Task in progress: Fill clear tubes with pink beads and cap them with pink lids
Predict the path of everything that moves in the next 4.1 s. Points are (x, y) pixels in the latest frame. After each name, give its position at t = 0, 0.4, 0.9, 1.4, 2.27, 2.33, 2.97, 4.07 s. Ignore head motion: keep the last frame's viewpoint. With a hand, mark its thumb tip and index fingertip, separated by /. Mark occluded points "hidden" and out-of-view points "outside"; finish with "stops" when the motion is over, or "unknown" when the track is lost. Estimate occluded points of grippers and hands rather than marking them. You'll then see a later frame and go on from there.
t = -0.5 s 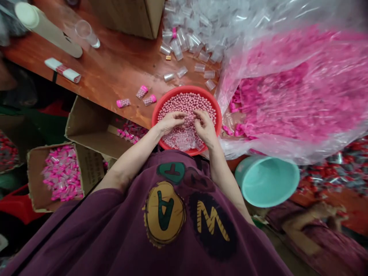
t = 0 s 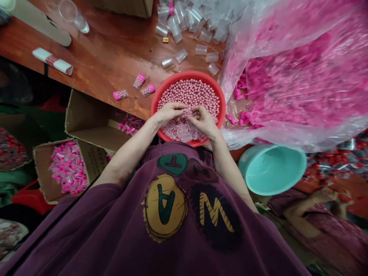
clear plastic tube with pink beads: (187, 112) (185, 114) (186, 114) (188, 112) (189, 113) (192, 111) (195, 116) (198, 122)
pink lid: hidden hidden hidden hidden hidden (239, 112) (197, 109) (196, 113)
left hand: (184, 113)/(189, 109) (183, 113)/(187, 110) (186, 115)/(189, 112) (187, 116)/(192, 107) (198, 118)/(194, 108) (198, 117)/(195, 109) (199, 114)/(195, 111) (195, 114)/(191, 117)
right hand: (185, 117)/(189, 112) (184, 115)/(189, 115) (190, 108)/(189, 108) (194, 111)/(191, 110) (231, 116)/(230, 113) (232, 112)/(231, 109) (200, 110)/(197, 110) (185, 126)/(193, 107)

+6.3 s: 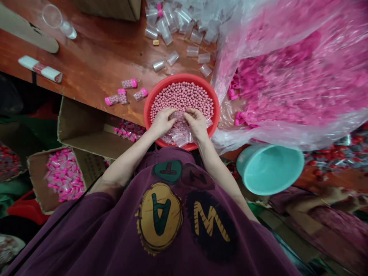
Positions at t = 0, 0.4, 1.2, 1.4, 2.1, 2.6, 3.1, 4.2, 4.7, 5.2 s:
clear plastic tube with pink beads: (179, 116) (168, 101) (187, 112) (188, 114) (189, 118) (190, 121) (188, 125) (184, 124) (181, 122) (145, 102)
pink lid: hidden hidden (227, 115) (231, 108) (190, 111) (191, 113) (192, 122) (186, 118) (184, 116) (145, 94)
left hand: (175, 120)/(180, 113) (167, 105)/(171, 109) (191, 111)/(193, 109) (188, 112)/(193, 109) (190, 114)/(192, 109) (191, 116)/(193, 112) (193, 122)/(194, 120) (192, 118)/(189, 119) (188, 117)/(187, 117) (160, 101)/(152, 91)
right hand: (183, 113)/(185, 110) (213, 114)/(210, 110) (227, 115)/(227, 112) (225, 112)/(225, 106) (194, 113)/(189, 110) (194, 117)/(189, 112) (198, 115)/(192, 116) (179, 128)/(183, 114) (180, 124)/(181, 115) (202, 128)/(199, 116)

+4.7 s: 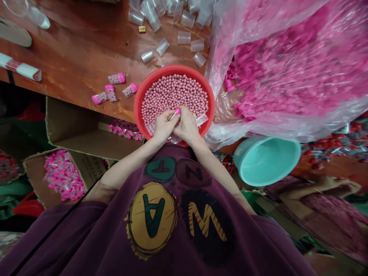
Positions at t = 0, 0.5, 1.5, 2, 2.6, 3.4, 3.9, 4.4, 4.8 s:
clear plastic tube with pink beads: (175, 117) (133, 99) (162, 99) (162, 99) (168, 101) (127, 80) stops
pink lid: (177, 112) (132, 90) (169, 99) (169, 99) (174, 100) (126, 73) stops
clear plastic tube with pink beads: hidden hidden hidden hidden hidden (172, 109) (169, 113) (165, 105) (178, 112)
left hand: (181, 113)/(180, 113) (150, 98)/(141, 87) (172, 130)/(174, 127) (169, 132)/(173, 126) (167, 100)/(168, 98) (169, 111)/(170, 111) (169, 115)/(170, 111) (164, 105)/(167, 108) (179, 116)/(181, 108)
right hand: (173, 120)/(174, 111) (196, 124)/(193, 111) (177, 128)/(176, 123) (188, 123)/(185, 122) (180, 122)/(180, 116) (179, 124)/(175, 118) (178, 125)/(174, 120) (180, 125)/(176, 118) (225, 110)/(219, 107)

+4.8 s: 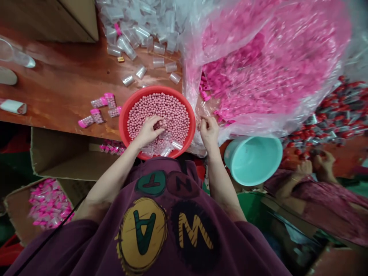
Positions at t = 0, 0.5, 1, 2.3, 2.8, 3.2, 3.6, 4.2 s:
clear plastic tube with pink beads: (162, 124) (166, 120) (168, 121) (166, 127) (163, 142) (165, 137) (169, 137) (92, 110)
pink lid: hidden hidden (207, 86) (165, 120) (170, 140) (167, 129) (172, 129) (86, 105)
left hand: (163, 127)/(165, 120) (163, 120)/(170, 116) (169, 120)/(170, 119) (167, 123)/(168, 122) (171, 141)/(169, 143) (164, 126)/(166, 132) (168, 127)/(174, 127) unknown
right hand: (203, 117)/(198, 115) (204, 93)/(204, 88) (206, 91)/(204, 90) (167, 122)/(164, 120) (171, 109)/(159, 119) (152, 149)/(155, 120) (159, 144)/(162, 122) (162, 131)/(156, 126)

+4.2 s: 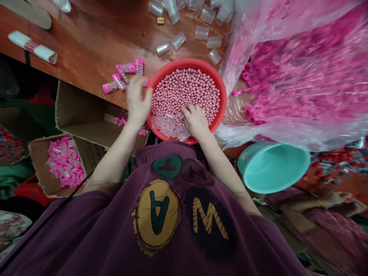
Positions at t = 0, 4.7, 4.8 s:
clear plastic tube with pink beads: hidden (184, 103) (178, 96)
right hand: (186, 116)/(181, 109) (199, 105)/(200, 102) (200, 107)/(199, 103)

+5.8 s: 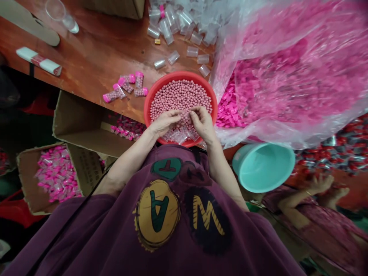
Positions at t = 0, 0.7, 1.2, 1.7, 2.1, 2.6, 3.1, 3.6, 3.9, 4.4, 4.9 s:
clear plastic tube with pink beads: (185, 116) (184, 113) (192, 114) (190, 115) (189, 116) (188, 116) (190, 117) (190, 117) (192, 118) (157, 110) (145, 108)
pink lid: hidden hidden (214, 106) (192, 106) (192, 109) (190, 108) (193, 110) (192, 107) (193, 109) (159, 102) (146, 101)
left hand: (182, 116)/(184, 112) (186, 115)/(183, 110) (193, 117)/(191, 110) (192, 117)/(189, 111) (190, 117)/(189, 111) (191, 116)/(188, 111) (194, 116)/(192, 111) (189, 112)/(189, 112) (189, 115)/(190, 114) (164, 106)/(159, 103) (149, 106)/(149, 99)
right hand: (189, 113)/(187, 111) (216, 114)/(222, 115) (214, 109)/(214, 105) (195, 108)/(193, 109) (195, 110)/(192, 110) (193, 110)/(191, 110) (198, 105)/(191, 104) (178, 125)/(190, 98) (180, 123)/(190, 101) (177, 123)/(182, 105) (157, 118)/(160, 101)

